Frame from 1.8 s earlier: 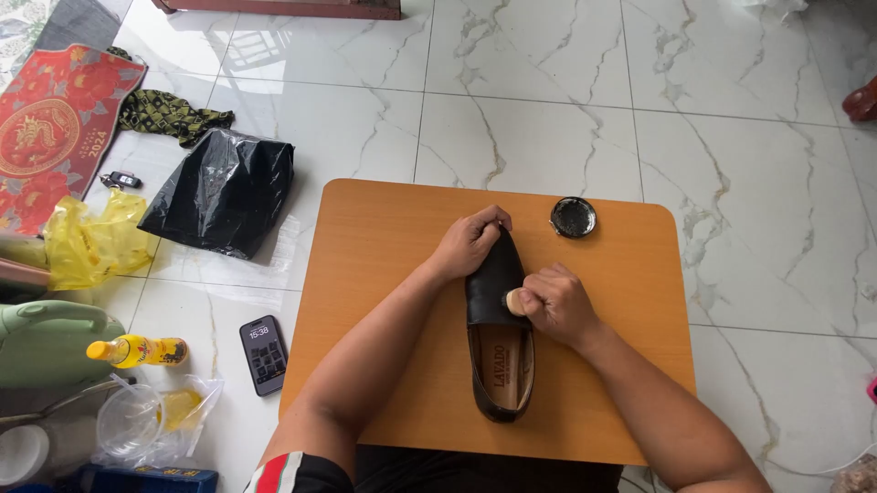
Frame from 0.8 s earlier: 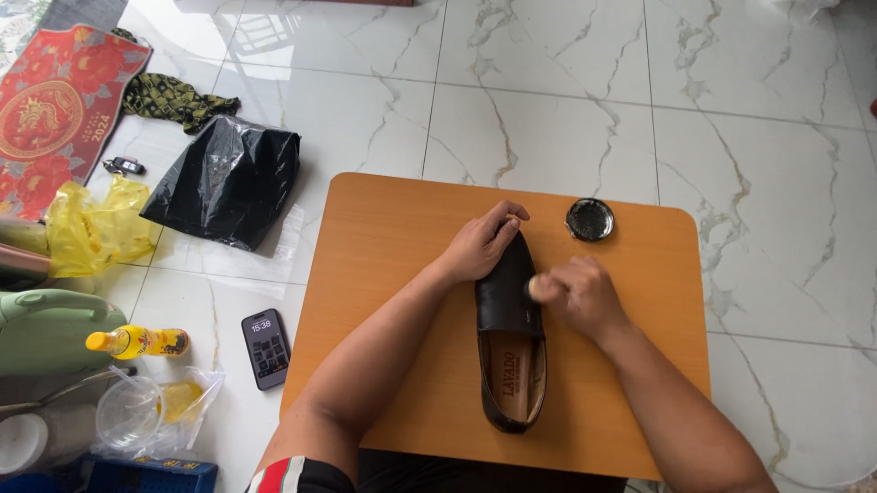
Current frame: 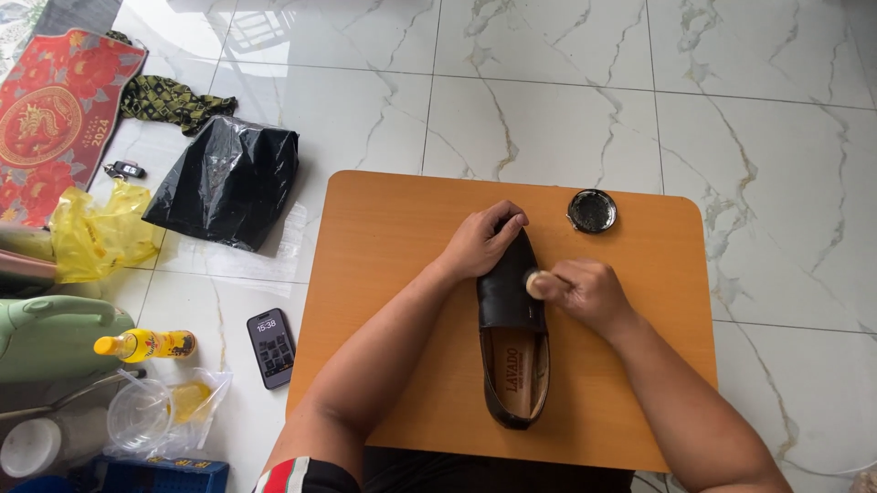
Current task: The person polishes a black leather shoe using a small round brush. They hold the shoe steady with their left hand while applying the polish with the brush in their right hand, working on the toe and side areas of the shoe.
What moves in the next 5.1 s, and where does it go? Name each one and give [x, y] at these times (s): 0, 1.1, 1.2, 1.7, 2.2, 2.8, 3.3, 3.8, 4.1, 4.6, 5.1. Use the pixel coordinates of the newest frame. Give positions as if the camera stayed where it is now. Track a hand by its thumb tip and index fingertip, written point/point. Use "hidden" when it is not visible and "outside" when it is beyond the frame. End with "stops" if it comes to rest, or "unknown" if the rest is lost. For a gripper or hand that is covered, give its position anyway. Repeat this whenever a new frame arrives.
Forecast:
small round wooden brush: [536, 283] [545, 317] stops
right hand: [535, 285]/[560, 291] [552, 334]/[556, 313] [553, 353]/[551, 306] [521, 334]/[527, 306] [526, 335]/[526, 310] [529, 339]/[533, 312] [526, 333]/[532, 306] stops

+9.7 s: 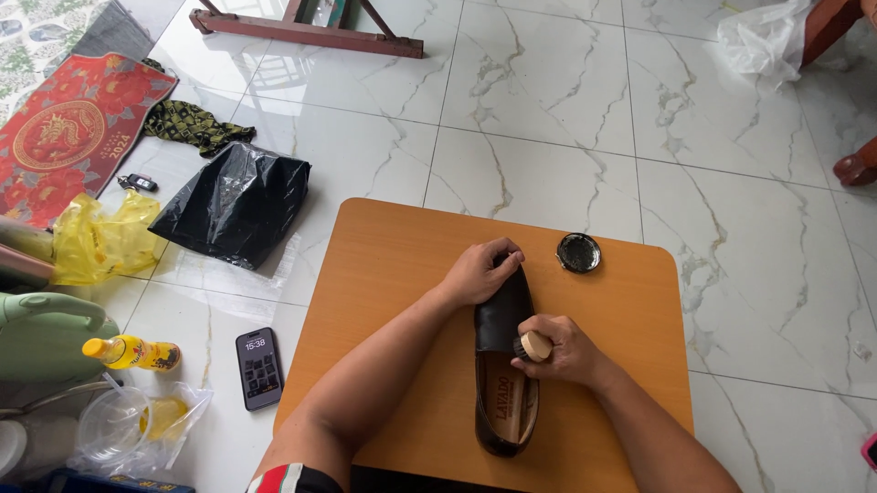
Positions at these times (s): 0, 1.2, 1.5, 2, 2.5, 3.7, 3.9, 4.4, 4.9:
black leather shoe: [504, 351] [499, 350] [497, 351] [484, 342] [489, 343] [494, 344] [492, 345] [493, 344] [490, 331]
small round wooden brush: [533, 345] [525, 348] [521, 343] [508, 331] [517, 337] [525, 342] [529, 343] [526, 342] [542, 347]
left hand: [521, 253]/[521, 258] [522, 252]/[520, 258] [529, 274]/[526, 262] [539, 297]/[516, 259] [531, 276]/[512, 260] [530, 266]/[513, 263] [530, 265]/[511, 263] [529, 265]/[512, 262] [531, 257]/[521, 258]
right hand: [513, 365]/[519, 340] [504, 359]/[515, 336] [500, 360]/[510, 336] [492, 352]/[505, 332] [494, 349]/[513, 329] [502, 350]/[519, 334] [504, 351]/[511, 326] [500, 352]/[517, 331] [514, 348]/[519, 330]

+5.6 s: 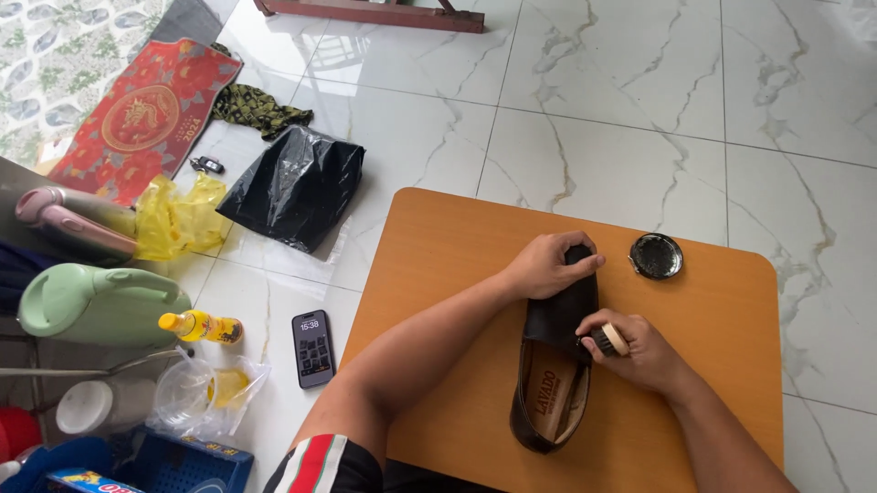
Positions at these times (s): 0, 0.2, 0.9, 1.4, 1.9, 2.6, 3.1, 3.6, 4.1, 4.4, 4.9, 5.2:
black leather shoe: [556, 344] [554, 346] [556, 342] [558, 340] [555, 343] [577, 336] [565, 351] [560, 339] stops
small round wooden brush: [610, 340] [611, 339] [610, 339] [601, 330] [599, 338] [642, 327] [627, 337] [612, 319] stops
left hand: [602, 258]/[593, 261] [597, 252]/[591, 256] [603, 244]/[597, 250] [603, 244]/[595, 251] [603, 247]/[594, 253] [608, 252]/[604, 250] [599, 252]/[596, 254] [603, 245]/[598, 249] stops
right hand: [586, 344]/[580, 336] [585, 349]/[581, 335] [579, 357]/[584, 339] [571, 346]/[584, 341] [576, 346]/[583, 331] [610, 328]/[616, 319] [596, 333]/[603, 330] [585, 317]/[591, 323] stops

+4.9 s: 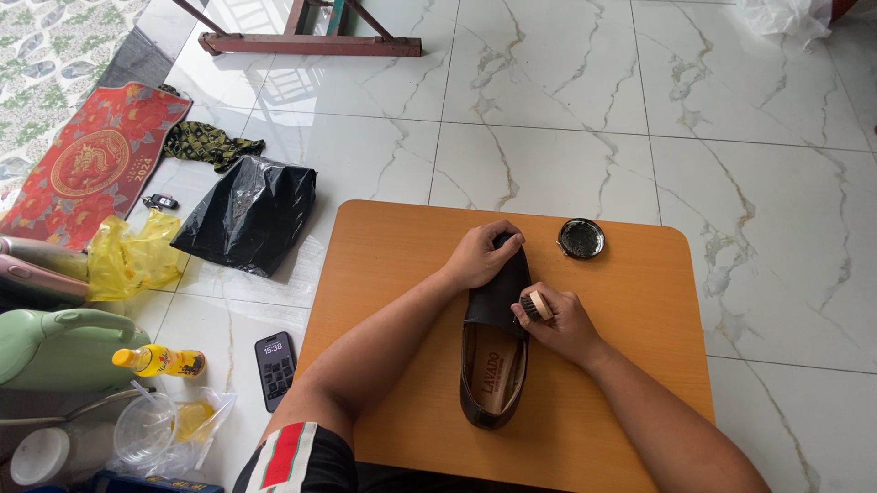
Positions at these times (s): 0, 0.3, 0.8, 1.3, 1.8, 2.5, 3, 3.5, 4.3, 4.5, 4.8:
black leather shoe: [495, 327] [496, 327] [494, 327] [493, 327] [495, 328] [479, 319] [485, 343] [477, 344] [484, 326] [479, 327] [468, 332]
small round wooden brush: [536, 307] [538, 306] [537, 306] [536, 306] [536, 306] [537, 298] [551, 318] [542, 311] [555, 260] [562, 256] [552, 263]
left hand: [521, 231]/[521, 237] [520, 233]/[522, 239] [521, 233]/[521, 238] [520, 233]/[521, 238] [521, 232]/[521, 238] [475, 207]/[486, 224] [539, 255]/[528, 247] [546, 282]/[520, 266] [518, 260]/[536, 255] [515, 260]/[535, 255] [527, 252]/[537, 257]
right hand: [514, 306]/[518, 307] [515, 306]/[518, 307] [515, 307]/[518, 308] [515, 307]/[519, 308] [518, 308]/[520, 297] [517, 306]/[524, 293] [525, 329]/[543, 311] [513, 328]/[523, 293] [554, 269]/[565, 257] [561, 263]/[572, 248] [554, 269]/[559, 250]

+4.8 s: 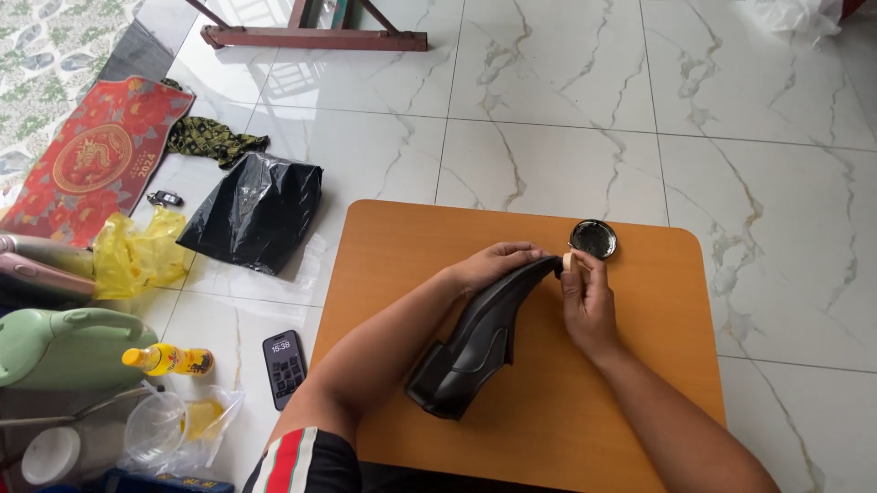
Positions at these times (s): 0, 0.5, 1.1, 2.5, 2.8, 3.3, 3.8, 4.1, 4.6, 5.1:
black leather shoe: [480, 334] [506, 347] [504, 356] [470, 343] [472, 343] [514, 321] stops
small round wooden brush: [565, 266] [559, 281] [561, 290] [515, 351] [517, 346] [553, 314] [552, 310] [553, 308] [553, 309] [567, 305]
left hand: [539, 255]/[549, 259] [557, 267]/[558, 254] [541, 255]/[554, 263] [518, 250]/[538, 252] [519, 250]/[538, 247] [527, 243]/[548, 220] [528, 256]/[554, 220] [527, 258]/[555, 222] [525, 255]/[555, 224] [522, 248]/[550, 217]
right hand: [567, 272]/[572, 252] [564, 292]/[571, 264] [568, 301]/[575, 274] [510, 382]/[519, 334] [497, 367]/[508, 325] [537, 312]/[544, 299] [534, 314]/[545, 301] [531, 315]/[543, 304] [523, 325]/[539, 306] [542, 303]/[548, 306]

